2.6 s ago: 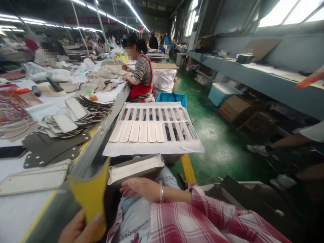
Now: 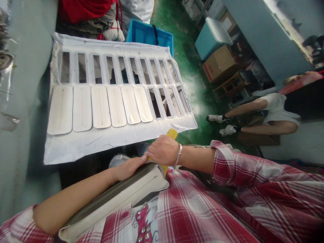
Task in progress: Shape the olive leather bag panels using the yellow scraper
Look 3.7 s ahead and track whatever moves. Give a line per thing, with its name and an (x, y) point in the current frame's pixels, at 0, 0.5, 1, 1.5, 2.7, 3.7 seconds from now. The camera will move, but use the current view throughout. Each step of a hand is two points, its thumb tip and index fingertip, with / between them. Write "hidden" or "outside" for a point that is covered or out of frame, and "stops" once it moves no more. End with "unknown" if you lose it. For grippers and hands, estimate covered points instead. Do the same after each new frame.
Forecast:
yellow scraper: (168, 150) (168, 154) (166, 154) (185, 162) hidden (203, 190)
olive leather bag with cream zipper panel: (115, 202) (115, 208) (118, 209) (124, 209) (125, 212) (116, 215)
left hand: (147, 158)/(148, 169) (150, 161)/(150, 176) (146, 165)/(151, 162) (161, 168)/(156, 165) (161, 183)/(164, 158) (160, 198)/(151, 170)
right hand: (145, 155)/(153, 154) (145, 158)/(154, 157) (143, 158)/(149, 157) (182, 156)/(179, 164) unknown

